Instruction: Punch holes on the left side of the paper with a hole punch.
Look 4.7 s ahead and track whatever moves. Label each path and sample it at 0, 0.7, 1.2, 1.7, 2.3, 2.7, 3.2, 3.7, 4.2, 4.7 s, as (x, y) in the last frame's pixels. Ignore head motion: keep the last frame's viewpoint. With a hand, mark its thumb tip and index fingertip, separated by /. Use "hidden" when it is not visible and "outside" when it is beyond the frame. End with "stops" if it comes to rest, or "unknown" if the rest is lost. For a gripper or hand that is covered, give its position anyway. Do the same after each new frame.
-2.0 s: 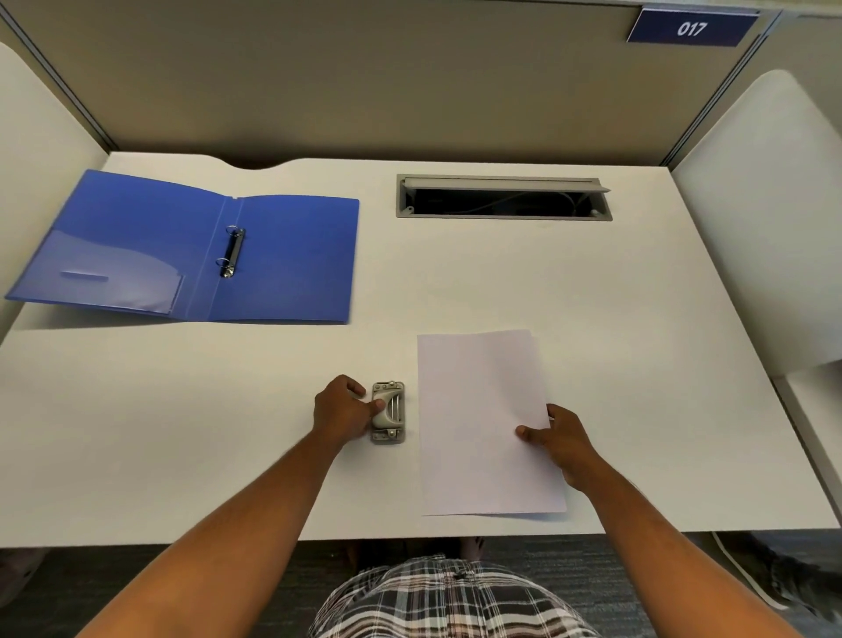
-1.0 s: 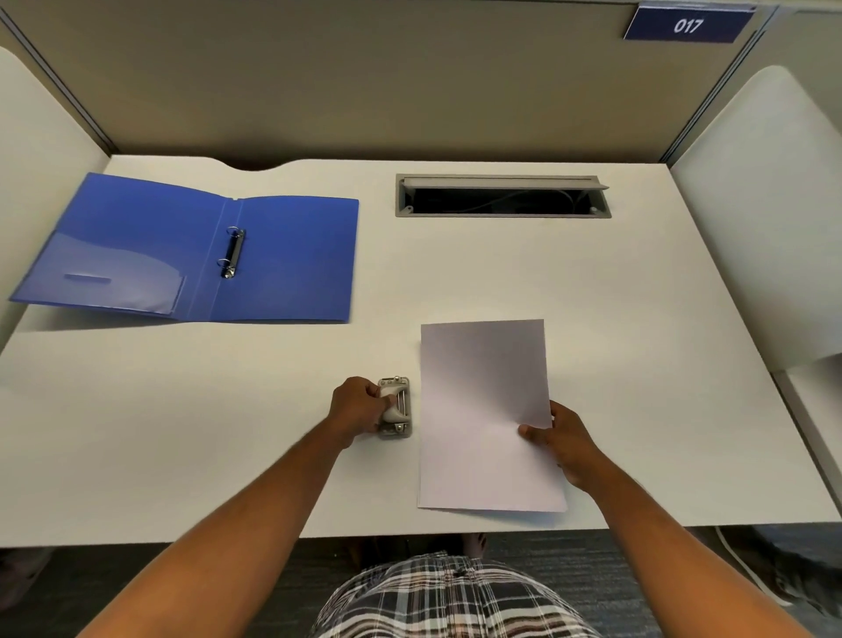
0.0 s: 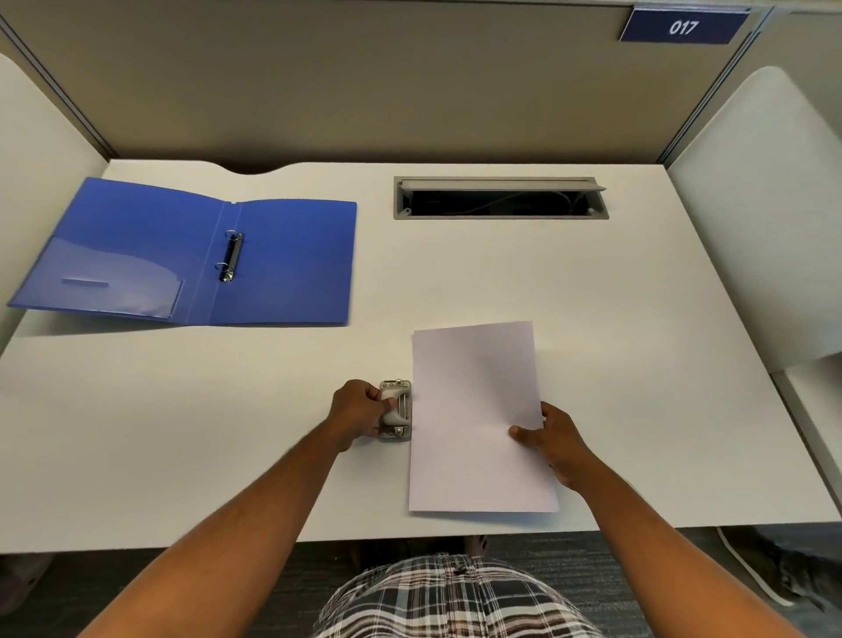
grey metal hole punch: (395, 410) (394, 413) (393, 412) (394, 411) (415, 407) (415, 407) (415, 407) (415, 407) (396, 415) (393, 419)
stack of white paper: (478, 418) (476, 420) (461, 416) (472, 412) (493, 347) (502, 346) (502, 340) (479, 387) (476, 424) (472, 426)
left hand: (394, 401)/(380, 406) (394, 401)/(381, 406) (395, 402)/(381, 408) (394, 400)/(380, 406) (439, 331)/(435, 313) (448, 338)/(445, 321) (439, 343)/(437, 328) (406, 367)/(405, 363) (378, 403)/(371, 404) (380, 404)/(373, 406)
right hand: (507, 431)/(513, 410) (505, 432)/(511, 409) (491, 429)/(497, 407) (504, 425)/(512, 403) (530, 371)/(539, 345) (537, 364)/(552, 341) (538, 365)/(542, 353) (513, 398)/(514, 385) (506, 429)/(507, 416) (501, 429)/(502, 414)

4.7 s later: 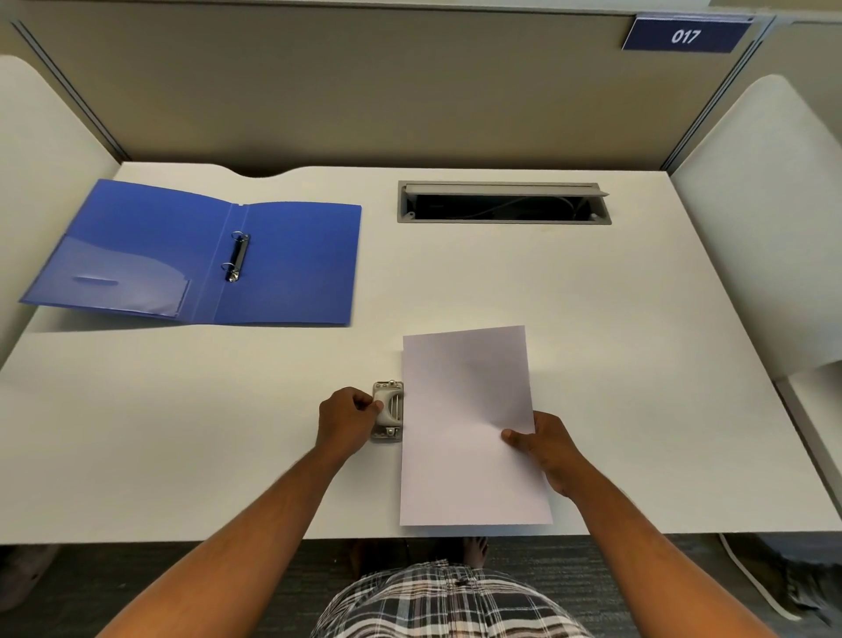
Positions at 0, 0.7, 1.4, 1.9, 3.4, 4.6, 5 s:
grey metal hole punch: (388, 412) (386, 411) (382, 408) (385, 407) (383, 392) (381, 389) (379, 395)
stack of white paper: (471, 428) (453, 420) stops
right hand: (500, 431)/(502, 417) (484, 422)/(487, 409) (483, 421)/(484, 409) stops

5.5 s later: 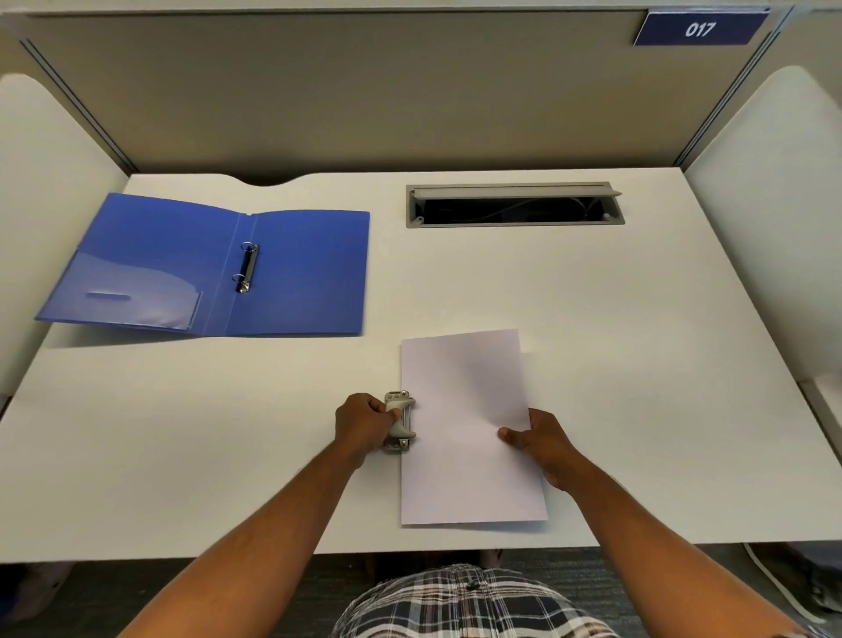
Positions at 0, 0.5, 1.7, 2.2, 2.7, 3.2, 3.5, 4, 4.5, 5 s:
grey metal hole punch: (399, 421) (399, 423) (380, 467) (380, 467) (372, 441) (326, 439) (229, 434) (177, 438) stops
stack of white paper: (468, 428) (482, 427) (481, 335) (473, 357) (479, 397) (462, 412) (435, 414) (419, 413) (408, 407) (476, 347)
left hand: (400, 410)/(387, 416) (395, 413)/(382, 418) (410, 353)/(413, 338) (405, 370)/(405, 360) (377, 418)/(366, 423) (328, 421)/(323, 435) (222, 420)/(214, 431) (173, 427)/(165, 441) (340, 381)/(343, 391) (419, 335)/(422, 340)
right hand: (496, 431)/(499, 417) (510, 434)/(511, 421) (514, 366)/(518, 352) (508, 379)/(512, 364) (515, 405)/(516, 390) (496, 419)/(496, 406) (466, 418)/(467, 405) (451, 418)/(454, 405) (446, 411)/(449, 398) (510, 350)/(515, 343)

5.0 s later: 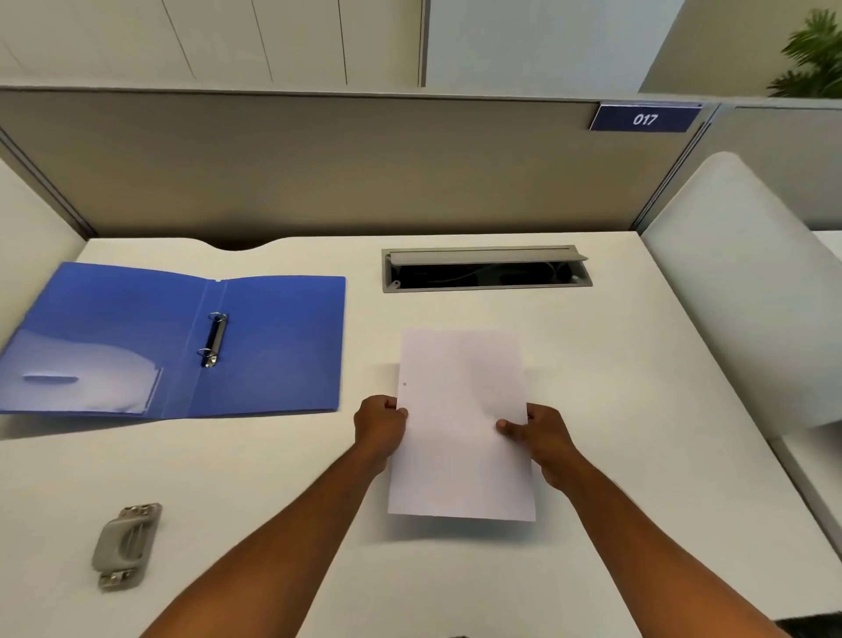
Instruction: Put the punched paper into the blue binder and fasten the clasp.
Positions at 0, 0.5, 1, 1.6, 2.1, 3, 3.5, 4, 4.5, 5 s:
blue ring binder: (197, 345) (197, 345) (197, 345) (197, 345) (198, 343) (315, 426) (372, 499) stops
stack of white paper: (462, 424) (494, 380) (492, 385) (490, 373) stops
left hand: (401, 412)/(405, 417) (439, 379)/(440, 378) (420, 386)/(419, 388) (225, 410)/(204, 417) (91, 378)/(85, 388) (208, 484)/(196, 467) (276, 577)/(268, 569) (270, 580)/outside (351, 519)/(355, 518) (375, 501)/(387, 502)
right hand: (495, 425)/(500, 416) (523, 379)/(534, 381) (536, 381)/(548, 376) (375, 405)/(382, 398) (314, 370)/(333, 372) (467, 466)/(474, 451) (533, 537)/(539, 526) (531, 531)/(539, 528) (519, 534)/(550, 510) (394, 501)/(393, 499)

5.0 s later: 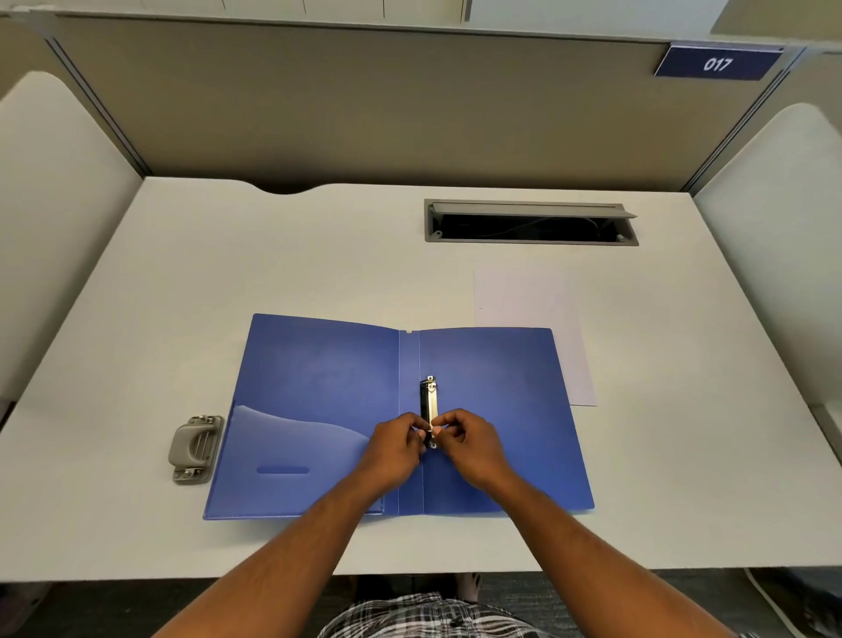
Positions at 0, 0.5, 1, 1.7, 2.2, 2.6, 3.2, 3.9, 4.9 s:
blue ring binder: (410, 421) (412, 422) (411, 425) (406, 430) (397, 434) stops
stack of white paper: (531, 316) (531, 316) (531, 316) (531, 316) (531, 316) (531, 316) (535, 313) (549, 297) (518, 386)
left hand: (417, 428)/(428, 430) (433, 432)/(432, 437) (421, 435)/(424, 440) (421, 381)/(432, 380) (494, 345)/(488, 318) (498, 349)/(489, 320) (498, 356)/(489, 323) (487, 322)/(467, 294) (459, 374)/(451, 378)
right hand: (435, 429)/(434, 427) (438, 429)/(434, 439) (444, 431)/(438, 441) (488, 376)/(485, 377) (548, 327)/(555, 305) (544, 312)/(564, 270) (555, 302)/(572, 301) (596, 277)/(598, 277) (561, 374)/(571, 368)

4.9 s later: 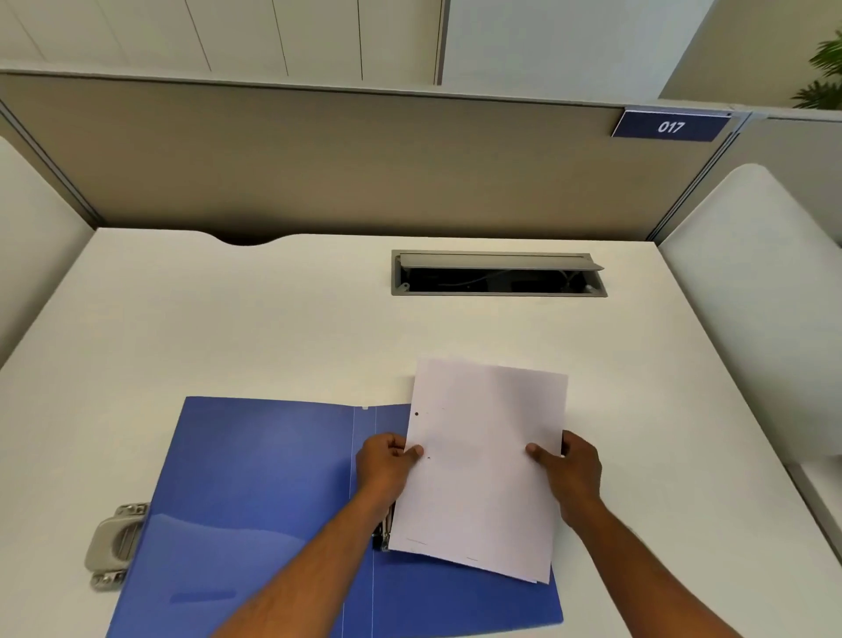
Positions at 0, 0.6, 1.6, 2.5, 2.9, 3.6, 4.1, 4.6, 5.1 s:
stack of white paper: (483, 467) (506, 458) (541, 445) (508, 404) (515, 409) (458, 492) (453, 517) (456, 516) (462, 517)
left hand: (422, 448)/(413, 452) (439, 435)/(432, 410) (453, 428)/(439, 400) (450, 411)/(451, 385) (450, 418)/(451, 411) (365, 479)/(372, 480) (372, 476)/(375, 471) (387, 472)/(382, 470) (392, 520)/(386, 525)
right hand: (530, 444)/(541, 438) (561, 439)/(564, 432) (592, 432)/(602, 425) (545, 428)/(561, 406) (549, 442)/(560, 424) (503, 503)/(502, 490) (500, 529)/(496, 513) (507, 524)/(508, 503) (509, 523)/(513, 501)

